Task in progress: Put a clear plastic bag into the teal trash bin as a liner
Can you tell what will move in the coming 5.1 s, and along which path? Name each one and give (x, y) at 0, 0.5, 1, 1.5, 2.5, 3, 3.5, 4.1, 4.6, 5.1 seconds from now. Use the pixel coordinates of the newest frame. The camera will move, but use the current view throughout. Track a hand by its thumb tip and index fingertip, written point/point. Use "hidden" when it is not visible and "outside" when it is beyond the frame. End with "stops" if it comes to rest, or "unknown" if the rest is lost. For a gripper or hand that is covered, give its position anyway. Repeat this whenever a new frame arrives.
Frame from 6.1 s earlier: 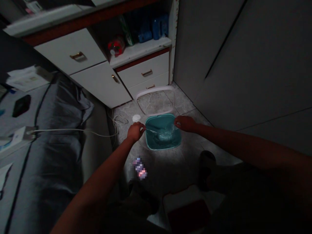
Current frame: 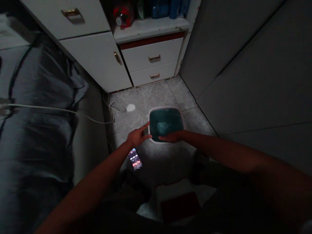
white hinged bin rim: (166, 124) (167, 126) (167, 126) (167, 126) (167, 126) (166, 125) (168, 122) (165, 93) stops
left hand: (151, 135)/(148, 123) (159, 145)/(156, 148) (151, 132)/(151, 125) (144, 113)/(104, 65) (149, 143)/(147, 143) (147, 161)/(152, 158) (150, 158)/(152, 147) (151, 150)/(152, 138) (147, 133)/(146, 130) (144, 132)/(142, 130)
right hand: (159, 139)/(165, 142) (188, 151)/(195, 153) (185, 137)/(184, 134) (216, 109)/(272, 50) (181, 139)/(178, 136) (179, 146)/(177, 145) (186, 134)/(179, 138) (186, 98)/(185, 80) (188, 102)/(186, 89) unknown

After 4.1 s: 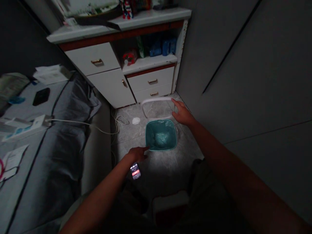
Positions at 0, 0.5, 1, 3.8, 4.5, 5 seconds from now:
clear plastic bag: (161, 136) (161, 136) (161, 136) (165, 177) (164, 166) (160, 164)
left hand: (147, 156)/(149, 147) (144, 141)/(144, 139) (142, 141)/(141, 140) (135, 158)/(135, 157) (136, 147)/(138, 143) (137, 142)/(138, 139)
right hand: (174, 113)/(172, 99) (176, 115)/(175, 105) unknown

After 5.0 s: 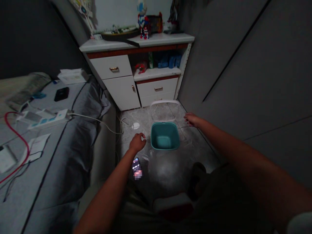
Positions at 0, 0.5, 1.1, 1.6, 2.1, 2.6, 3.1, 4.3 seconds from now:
clear plastic bag: (166, 159) (167, 164) (169, 168) stops
white hinged bin rim: (165, 110) (166, 118) (167, 137) (167, 137) (167, 137) (167, 137) (167, 137) (164, 112)
left hand: (144, 140)/(144, 138) (144, 139)/(145, 140) (151, 149)/(151, 150) (144, 115)/(139, 128) (148, 79)/(152, 98) (155, 93)/(147, 101) (143, 144)/(142, 144) (145, 144)/(142, 150)
right hand: (184, 118)/(184, 116) (183, 119)/(180, 116) (183, 146)/(185, 148) (193, 110)/(194, 124) (184, 84)/(183, 101) (179, 98)/(186, 106) (173, 151)/(172, 152) (172, 107)/(169, 104)

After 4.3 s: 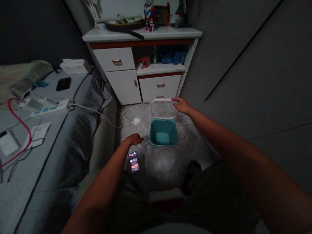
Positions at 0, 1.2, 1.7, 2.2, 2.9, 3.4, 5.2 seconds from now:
clear plastic bag: (164, 161) (162, 164) (162, 165) (162, 166) (169, 128) (168, 130) (159, 128)
left hand: (144, 139)/(140, 144) (130, 137)/(131, 137) unknown
right hand: (173, 104)/(170, 101) (192, 147)/(195, 147) unknown

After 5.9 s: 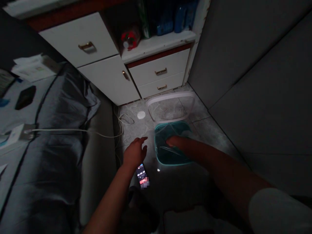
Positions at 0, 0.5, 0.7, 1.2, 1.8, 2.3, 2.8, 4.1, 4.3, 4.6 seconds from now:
clear plastic bag: (171, 142) (173, 143) stops
left hand: (145, 146)/(147, 139) (137, 146)/(138, 142) (149, 150)/(154, 146) (154, 151)/(155, 147) (147, 157)/(151, 157) (155, 164)/(155, 160) (153, 161)/(154, 161) (151, 161)/(152, 162) (148, 160)/(152, 157) (152, 150)/(154, 146)

